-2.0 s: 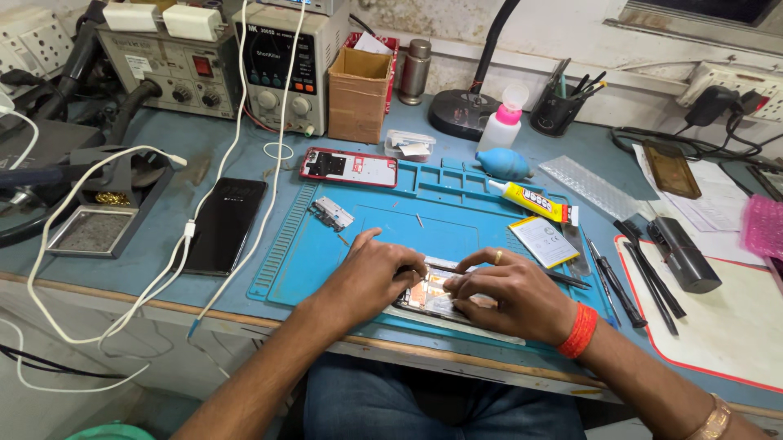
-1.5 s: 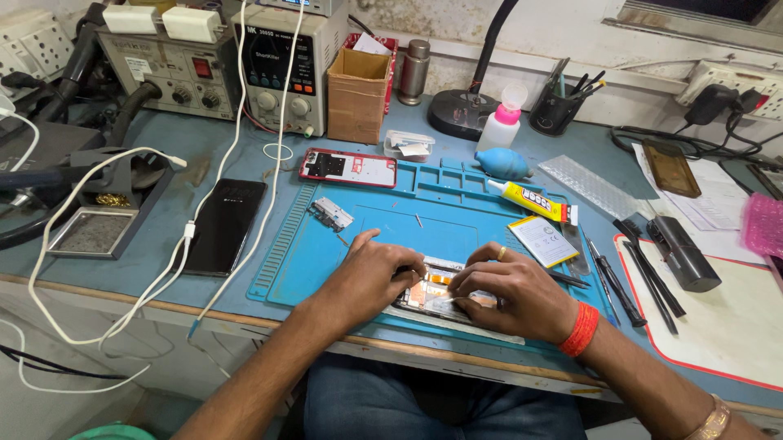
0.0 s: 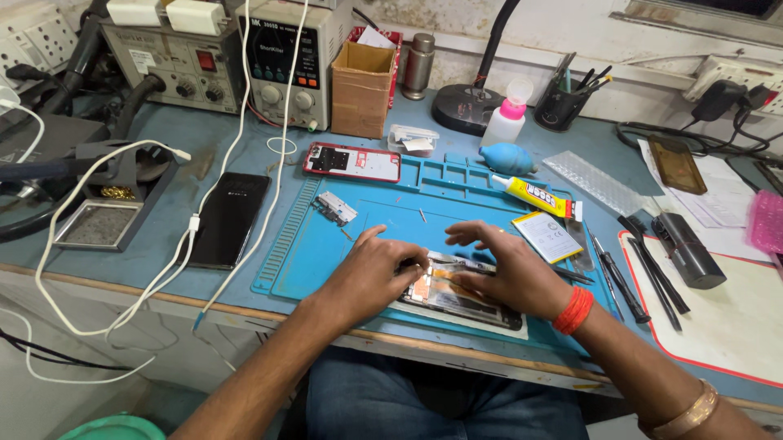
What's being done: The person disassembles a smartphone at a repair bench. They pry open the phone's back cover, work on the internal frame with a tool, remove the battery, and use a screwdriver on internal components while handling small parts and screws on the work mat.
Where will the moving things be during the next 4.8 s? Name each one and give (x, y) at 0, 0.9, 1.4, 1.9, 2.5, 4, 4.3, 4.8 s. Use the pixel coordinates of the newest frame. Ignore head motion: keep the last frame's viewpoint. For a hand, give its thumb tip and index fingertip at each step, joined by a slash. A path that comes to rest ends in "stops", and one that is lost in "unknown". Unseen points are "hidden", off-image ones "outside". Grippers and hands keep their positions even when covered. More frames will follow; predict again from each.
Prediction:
white phone battery with yellow edges: (547, 237) (547, 237) (547, 237) (547, 237) (547, 237) (568, 237) (601, 200) (467, 274)
left hand: (419, 272)/(425, 267) (436, 272)/(439, 256) (435, 273)/(439, 244) (419, 264)/(432, 241) (423, 264)/(428, 236) (436, 266)/(435, 250) (467, 285)/(464, 265) (435, 266)/(437, 254)
right hand: (455, 280)/(451, 235) (473, 286)/(444, 268) (481, 281)/(439, 261) (472, 286)/(433, 274) (471, 289)/(434, 268) (589, 232)/(552, 222) (613, 224)/(558, 186) (474, 266)/(461, 253)

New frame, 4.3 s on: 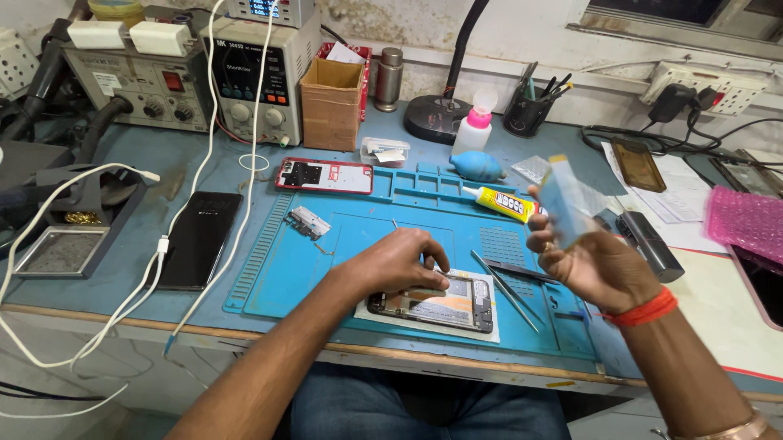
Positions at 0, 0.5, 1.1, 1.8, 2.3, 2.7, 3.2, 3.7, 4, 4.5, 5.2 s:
white phone battery with yellow edges: (564, 203) (443, 280) (443, 296) (440, 297) (438, 295) (436, 297) (434, 297) (431, 299) (432, 303) (439, 300) (439, 300)
left hand: (445, 291)/(443, 271) (414, 273)/(416, 262) (415, 273)/(424, 263) (410, 272)/(424, 259) (412, 269)/(425, 257) (411, 268)/(423, 256) (398, 267)/(406, 252) (404, 303)/(406, 245) (403, 292)/(405, 244) stops
right hand: (578, 224)/(527, 190) (450, 272)/(438, 260) (452, 280)/(445, 269) (452, 287)/(444, 272) (451, 338)/(443, 276) (450, 336)/(450, 292) (444, 330)/(435, 295) (447, 291)/(409, 276) (427, 286)/(411, 276) (413, 274)/(410, 265) (444, 281)/(407, 278)

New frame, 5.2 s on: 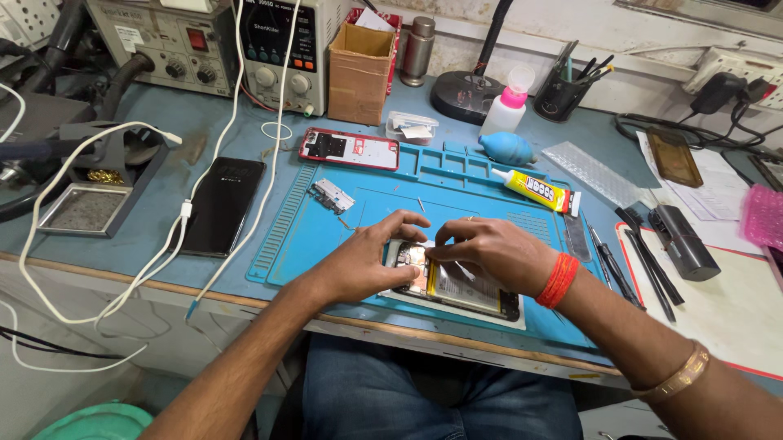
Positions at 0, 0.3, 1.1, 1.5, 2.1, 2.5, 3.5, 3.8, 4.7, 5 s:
left hand: (416, 276)/(425, 227) (417, 276)/(425, 227) (400, 262)/(414, 254) (404, 260)/(417, 252) (397, 260)/(405, 259) (369, 245)/(388, 237) (409, 306)/(415, 246) (408, 297)/(411, 239) (411, 307)/(413, 237) (408, 311)/(417, 238)
right hand: (462, 265)/(426, 259) (466, 265)/(425, 259) (471, 269)/(434, 249) (456, 263)/(427, 259) (485, 266)/(460, 249) (468, 330)/(459, 254) (467, 316)/(465, 256) (466, 314)/(476, 243) (468, 312)/(475, 245) (467, 318)/(479, 248)

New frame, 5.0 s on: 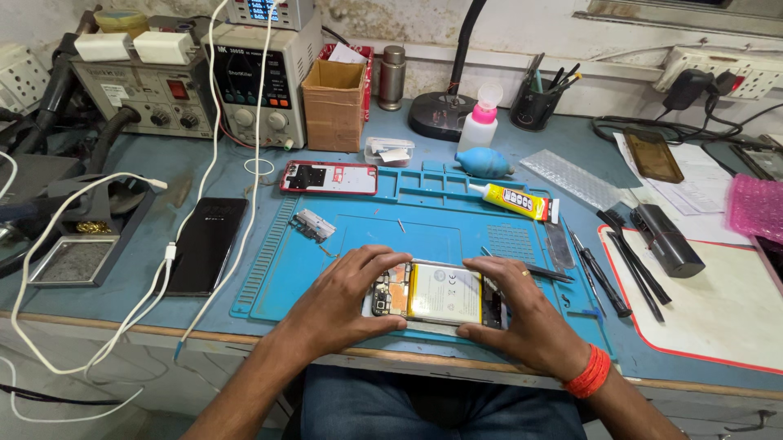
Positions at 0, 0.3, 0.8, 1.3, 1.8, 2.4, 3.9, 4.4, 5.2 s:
opened smartphone body: (436, 295) (435, 295) (438, 299) (437, 298) (432, 281) (429, 274) stops
small metal shield plate: (313, 225) (313, 225) (313, 225) (313, 225) (313, 225) (313, 225) (319, 228) (344, 238) (392, 257)
left hand: (402, 332)/(405, 258) (401, 332)/(405, 249) (402, 334)/(412, 268) (407, 336)/(412, 251) (404, 313)/(407, 241) (402, 307)/(403, 234) (336, 248)/(312, 204) (311, 198)/(303, 195) (382, 233)/(388, 239)
right hand: (460, 334)/(465, 262) (461, 335)/(466, 264) (462, 334)/(464, 268) (461, 331)/(459, 269) (535, 272)/(539, 229) (532, 274)/(545, 227) (522, 297)/(514, 277) (522, 287)/(519, 263) (406, 292)/(401, 247)

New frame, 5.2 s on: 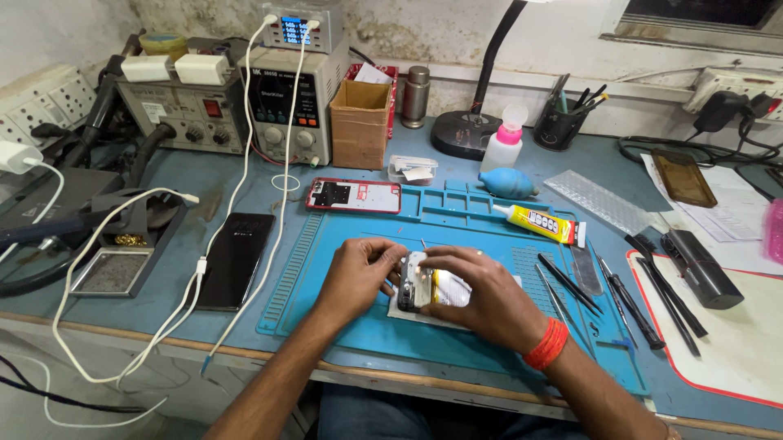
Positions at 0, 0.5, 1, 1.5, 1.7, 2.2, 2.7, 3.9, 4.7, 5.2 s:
opened smartphone body: (450, 290) (449, 290) (448, 289) (448, 288) (446, 291) (448, 292) (447, 290) (449, 294) (447, 291) (463, 300)
left hand: (403, 250)/(408, 256) (410, 299)/(415, 259) (411, 304)/(414, 269) (409, 305)/(414, 263) (413, 310)/(419, 270) (412, 313)/(421, 264) (410, 308)/(422, 261) (409, 316)/(419, 242) (417, 326)/(420, 249) (421, 326)/(432, 239)
right hand: (426, 311)/(422, 265) (429, 312)/(426, 273) (424, 301)/(420, 271) (422, 303)/(416, 274) (428, 308)/(418, 280) (425, 310)/(421, 277) (424, 309)/(415, 277) (427, 308)/(420, 285) (425, 307)/(415, 267) (430, 277)/(435, 262)

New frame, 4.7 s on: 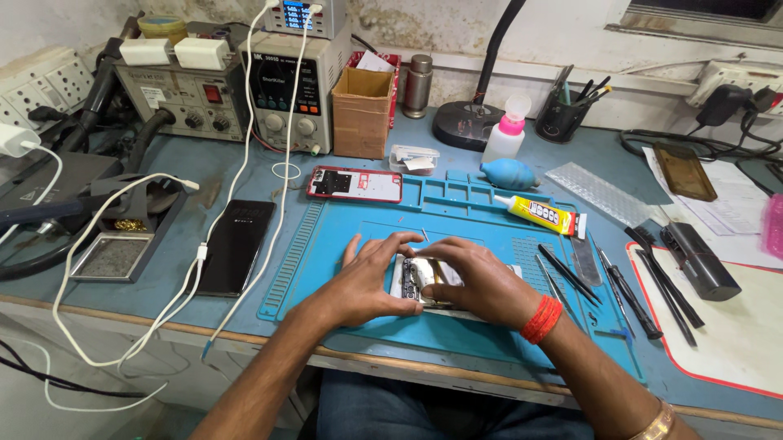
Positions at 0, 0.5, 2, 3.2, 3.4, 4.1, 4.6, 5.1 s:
opened smartphone body: (447, 281) (463, 290) (457, 294) (447, 248) (441, 255) (456, 271) (439, 254) (445, 249)
small metal shield plate: (420, 277) (424, 280) (422, 280) (436, 216) (438, 222) (460, 240) (425, 215) (425, 215)
left hand: (417, 315)/(420, 240) (420, 315)/(433, 229) (420, 260)/(427, 253) (415, 235)/(422, 221) (416, 235)/(422, 224) (440, 245)/(443, 234) (406, 222)/(412, 216) (415, 243)/(388, 218)
right hand: (425, 296)/(415, 257) (430, 267)/(435, 252) (426, 254)/(430, 251) (470, 212)/(456, 205) (472, 221)/(458, 216) (474, 221)/(463, 217) (447, 262)/(457, 209) (447, 297)/(459, 216)

